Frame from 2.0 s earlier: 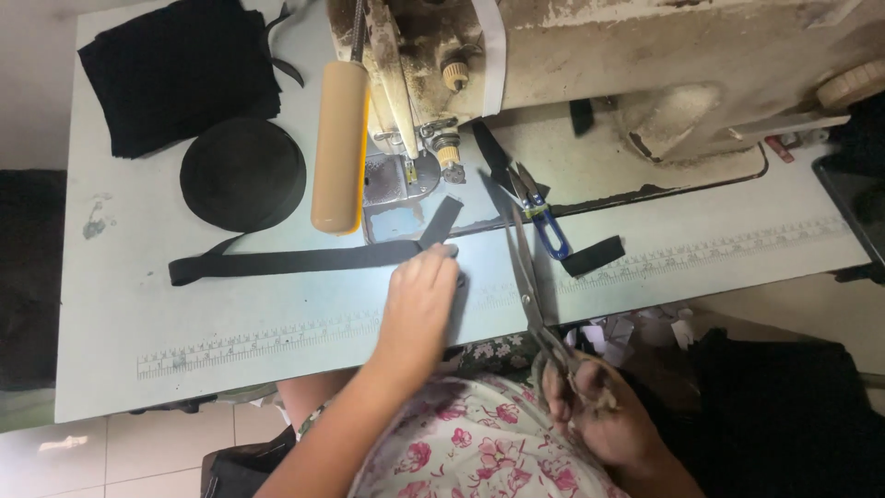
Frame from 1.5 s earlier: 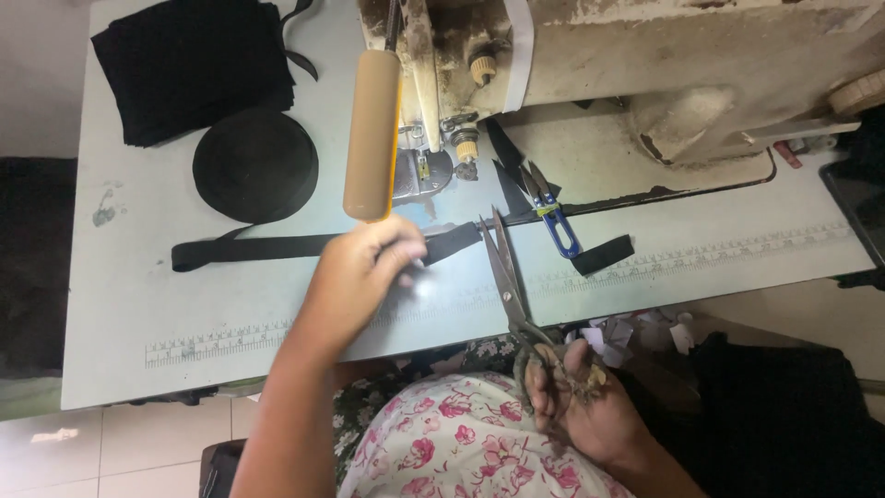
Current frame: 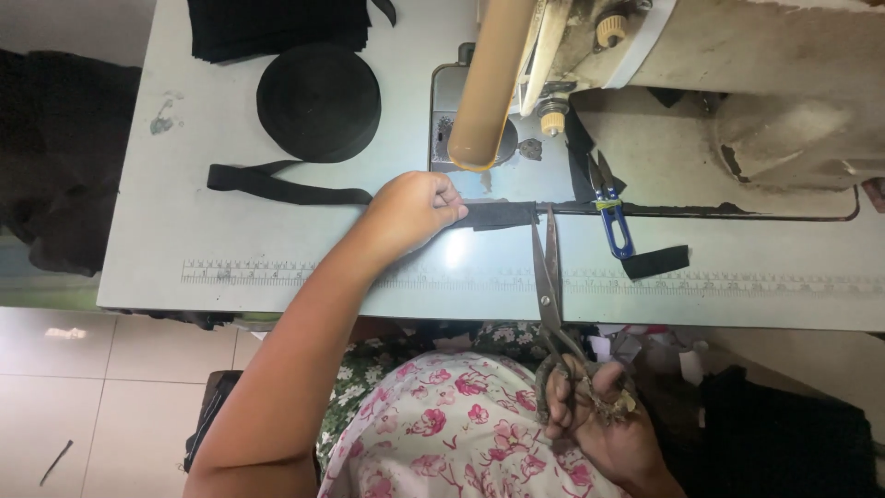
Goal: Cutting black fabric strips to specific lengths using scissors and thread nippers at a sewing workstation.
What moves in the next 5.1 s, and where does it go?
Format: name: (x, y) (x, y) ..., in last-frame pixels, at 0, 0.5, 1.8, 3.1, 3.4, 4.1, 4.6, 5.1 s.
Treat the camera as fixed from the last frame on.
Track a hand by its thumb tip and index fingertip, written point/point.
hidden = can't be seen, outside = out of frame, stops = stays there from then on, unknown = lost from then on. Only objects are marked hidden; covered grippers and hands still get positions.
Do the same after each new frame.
large metal scissors: (549, 304) (549, 305) (580, 302) (546, 317) (545, 314) (531, 325) (550, 305) (566, 305)
left hand: (463, 212)/(457, 216) (470, 211)/(461, 217) (513, 223)/(496, 220) (505, 237)/(497, 214) (461, 217)/(456, 219) (492, 199)/(482, 200) (551, 225)/(514, 225) (568, 240)/(553, 243)
right hand: (609, 367)/(559, 397) (602, 369)/(558, 399) (598, 370)/(568, 370) (590, 381)/(557, 414) (603, 378)/(558, 413) (565, 394)/(530, 395) (555, 374)/(532, 348) (565, 379)/(548, 352)

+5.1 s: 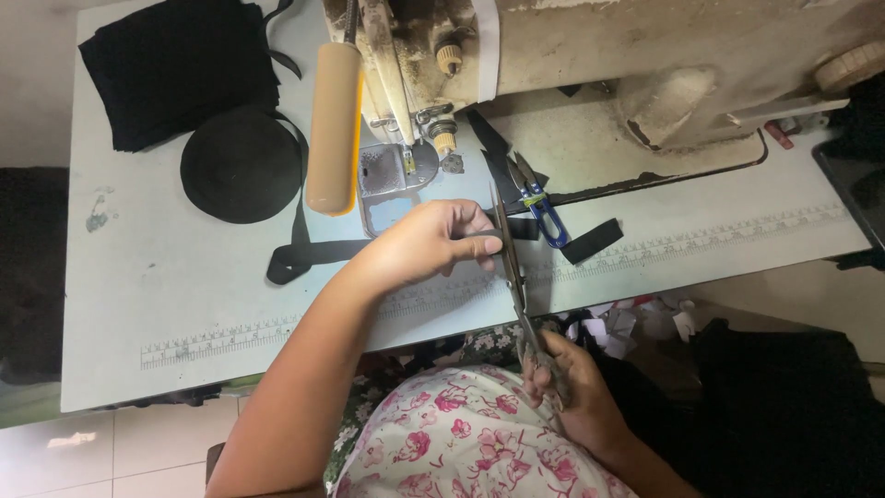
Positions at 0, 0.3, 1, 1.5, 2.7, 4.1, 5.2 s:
large metal scissors: (520, 302) (521, 298) (510, 297) (497, 300) (482, 315) (687, 190) (678, 191)
left hand: (496, 243)/(483, 249) (417, 207)/(414, 216) (456, 214)/(437, 228) (458, 222)/(437, 227) (437, 234)/(436, 240) (314, 247)/(315, 249) (326, 249)/(327, 252)
right hand: (531, 374)/(514, 351) (555, 370)/(542, 379) (566, 360)/(538, 389) (563, 346)/(527, 388) (528, 383)/(506, 389) (682, 255)/(657, 213) (488, 137)/(508, 130)

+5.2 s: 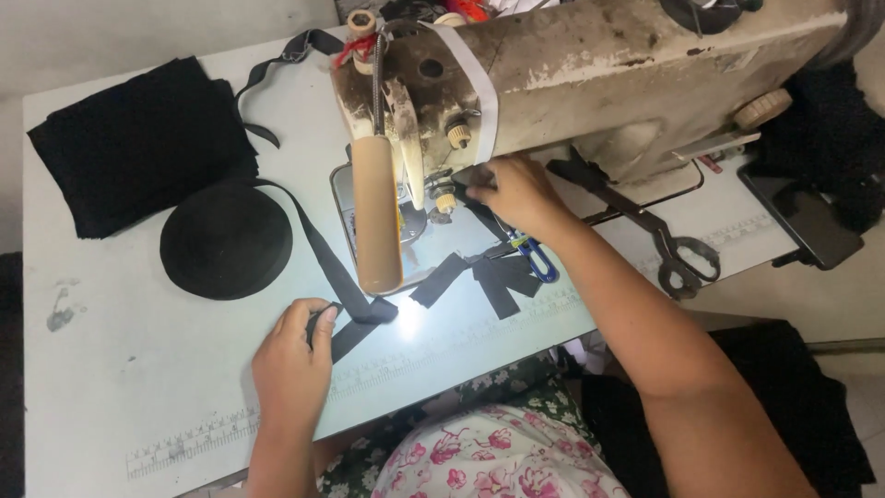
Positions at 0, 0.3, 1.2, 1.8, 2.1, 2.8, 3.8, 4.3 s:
large metal scissors: (647, 221) (647, 221) (647, 221) (647, 221) (647, 221) (647, 221) (648, 224) (660, 257)
short black fabric strip: (438, 279) (438, 279) (438, 279) (438, 279) (438, 279) (438, 279) (438, 279) (478, 278)
short black fabric strip: (495, 290) (495, 290) (495, 290) (526, 276) hidden hidden hidden hidden
left hand: (328, 316)/(327, 318) (327, 318)/(327, 322) (328, 319)/(328, 322) (330, 320)/(329, 323) (329, 320)/(329, 322) (330, 319)/(326, 319) (444, 284)/(440, 288) (469, 272)/(453, 283)
right hand: (470, 191)/(485, 181) (527, 216)/(519, 197) (528, 281)/(540, 282) (545, 285)/(542, 284) (582, 200)/(585, 188) (523, 217)/(519, 197) (651, 266)/(652, 246) (670, 324)/(688, 311)

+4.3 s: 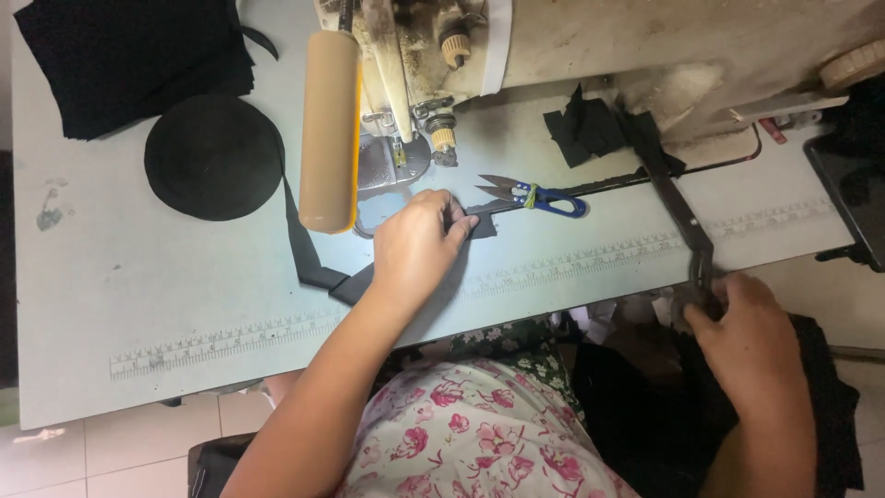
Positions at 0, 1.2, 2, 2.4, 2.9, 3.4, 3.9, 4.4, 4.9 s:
large metal scissors: (689, 228) (520, 322) (518, 335) (542, 302) (554, 293) (571, 297) (558, 301) (537, 316) (531, 321)
short black fabric strip: (478, 227) (474, 224) (474, 224) (474, 224) (474, 224) (474, 224) (480, 233) (481, 232) (464, 240)
left hand: (471, 220)/(452, 229) (423, 223)/(415, 228) (447, 217)/(444, 227) (511, 231)/(495, 245) (524, 232)/(515, 245) (458, 235)/(457, 239) (474, 240)/(466, 242) (482, 221)/(467, 228) (437, 251)/(430, 232)
right hand: (684, 303)/(708, 292) (600, 360)/(568, 407) (575, 382)/(552, 414) (562, 369)/(537, 378) (555, 373)/(539, 358) (622, 357)/(586, 393) (623, 363)/(582, 395) (602, 374)/(565, 413) (593, 370)/(560, 413)

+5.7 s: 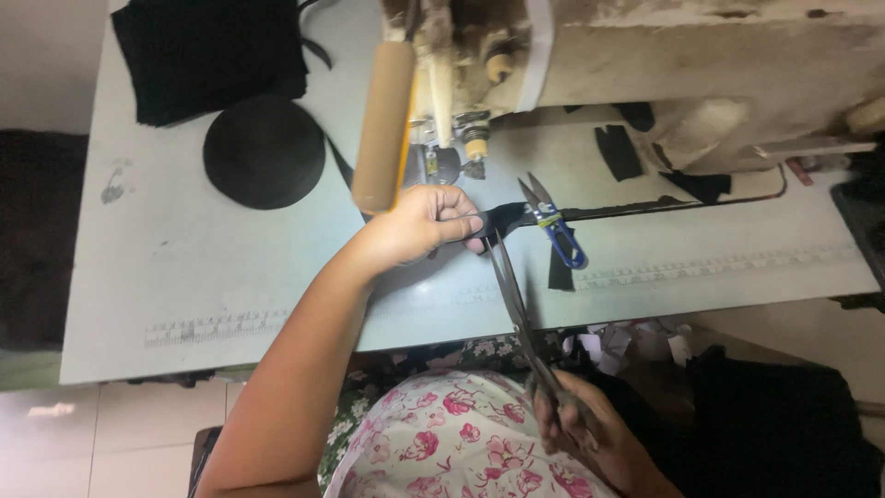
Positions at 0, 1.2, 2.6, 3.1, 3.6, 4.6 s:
large metal scissors: (521, 321) (677, 221) (686, 231) stops
roll of black elastic band: (264, 152) (264, 152) (309, 246) (331, 278) (340, 248) (344, 260)
short black fabric strip: (505, 217) (502, 178) stops
left hand: (481, 223)/(478, 232) (362, 203)/(379, 220) (366, 241)/(356, 199) (387, 239)/(390, 214) (366, 206)/(386, 193) (380, 207)/(393, 213)
right hand: (563, 398)/(541, 415) (672, 291)/(706, 272) (439, 249)/(425, 254) (409, 250)/(404, 247) outside (415, 215)/(414, 229)

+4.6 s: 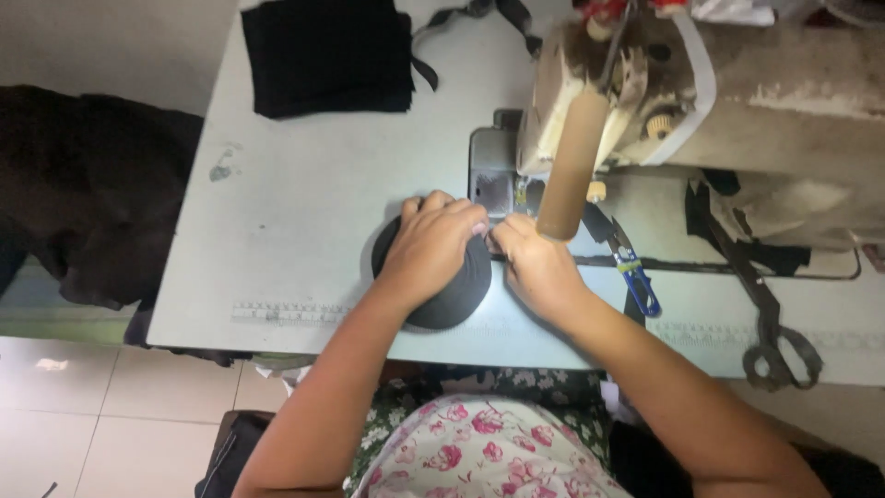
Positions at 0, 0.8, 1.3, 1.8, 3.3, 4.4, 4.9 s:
roll of black elastic band: (433, 271) (434, 269) (434, 281) (380, 285) (96, 338) hidden hidden
short black fabric strip: (596, 221) (596, 221) (596, 221) (596, 221) (596, 221) (625, 174) hidden
left hand: (476, 227)/(485, 234) (477, 227)/(472, 239) (475, 223)/(474, 232) (370, 269)/(327, 227) (81, 353)/(76, 344) unknown
right hand: (505, 239)/(503, 252) (493, 241)/(496, 244) (485, 248)/(493, 253) (584, 297)/(581, 269) (572, 300)/(571, 297) (618, 177)/(635, 157) (574, 58)/(581, 34)

